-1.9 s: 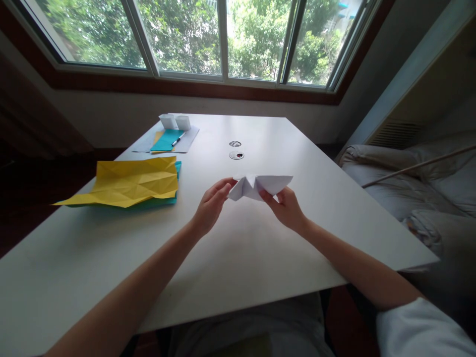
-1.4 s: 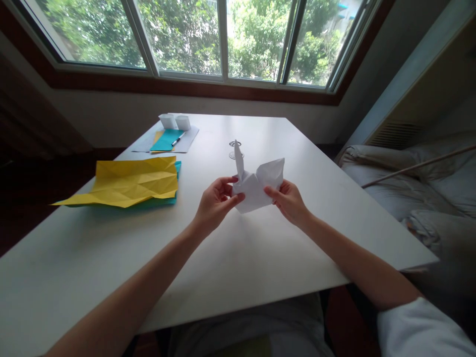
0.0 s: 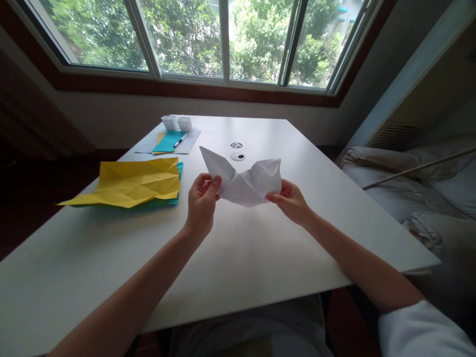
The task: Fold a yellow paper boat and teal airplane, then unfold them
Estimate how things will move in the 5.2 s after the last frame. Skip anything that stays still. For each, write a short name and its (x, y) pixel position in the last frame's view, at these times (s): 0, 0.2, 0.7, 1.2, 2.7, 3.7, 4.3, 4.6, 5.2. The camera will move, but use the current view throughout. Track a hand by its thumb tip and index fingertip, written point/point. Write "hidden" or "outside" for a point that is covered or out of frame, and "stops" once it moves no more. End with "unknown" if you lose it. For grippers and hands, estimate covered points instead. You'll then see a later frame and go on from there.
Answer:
white origami paper: (244, 185) (244, 186) (245, 192) (248, 189) (251, 189) (250, 192) (243, 195) (247, 194) (241, 193)
left hand: (224, 178)/(217, 182) (225, 179)/(217, 182) (236, 186)/(237, 185) unknown
right hand: (267, 196)/(264, 187) (270, 192)/(267, 183) (265, 211)/(264, 199) (272, 187)/(279, 190) (261, 201)/(261, 187) (262, 208)/(261, 203) (257, 228)/(247, 211) (257, 225)/(243, 216) (259, 224)/(246, 223)

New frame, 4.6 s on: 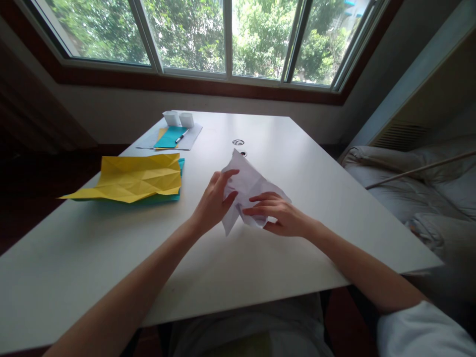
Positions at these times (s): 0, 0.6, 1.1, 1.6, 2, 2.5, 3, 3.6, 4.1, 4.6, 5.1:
white origami paper: (249, 190) (243, 190) (247, 191) (248, 185) (250, 186) (251, 184) (252, 185) (251, 186) (249, 188) (244, 200) (247, 205)
left hand: (235, 192)/(238, 173) (227, 189)/(227, 171) (233, 200)/(230, 171) (234, 196)/(231, 168) (237, 196)/(234, 168) (237, 195)/(237, 166) (239, 199)/(239, 169) (232, 195)/(229, 189) (247, 218)/(238, 220) (249, 218)/(251, 201) (261, 227)/(255, 195)
right hand: (259, 222)/(245, 213) (261, 221)/(248, 220) (263, 210)/(258, 203) (249, 208)/(250, 209) (256, 204)/(257, 206) (252, 209)/(251, 207) (251, 206)/(252, 210) (272, 194)/(267, 199) (267, 190)/(262, 193) (260, 195)/(261, 187) (260, 193)/(262, 194)

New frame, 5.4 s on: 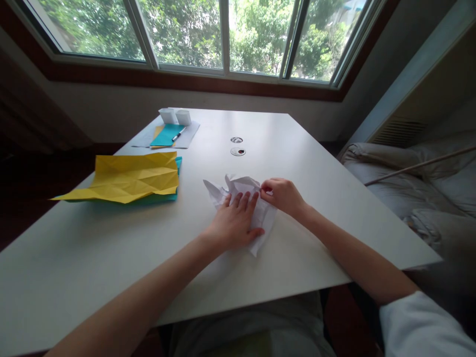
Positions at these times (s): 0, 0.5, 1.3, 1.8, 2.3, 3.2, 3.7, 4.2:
white origami paper: (246, 207) (252, 204) (255, 210) (254, 210) (258, 210) (251, 218) (253, 224) (245, 201)
left hand: (263, 229)/(257, 195) (266, 233)/(261, 201) (263, 241)/(266, 211) (261, 245)/(266, 216) (259, 246)/(267, 218) (224, 201)/(224, 181) (235, 208)/(237, 203) (227, 205)/(234, 198)
right hand: (263, 190)/(263, 192) (265, 188)/(268, 184) (269, 186)/(258, 172) (243, 187)/(243, 190) (248, 186)/(247, 186) (253, 198)/(254, 195) (256, 194)/(257, 195) (261, 186)/(258, 189)

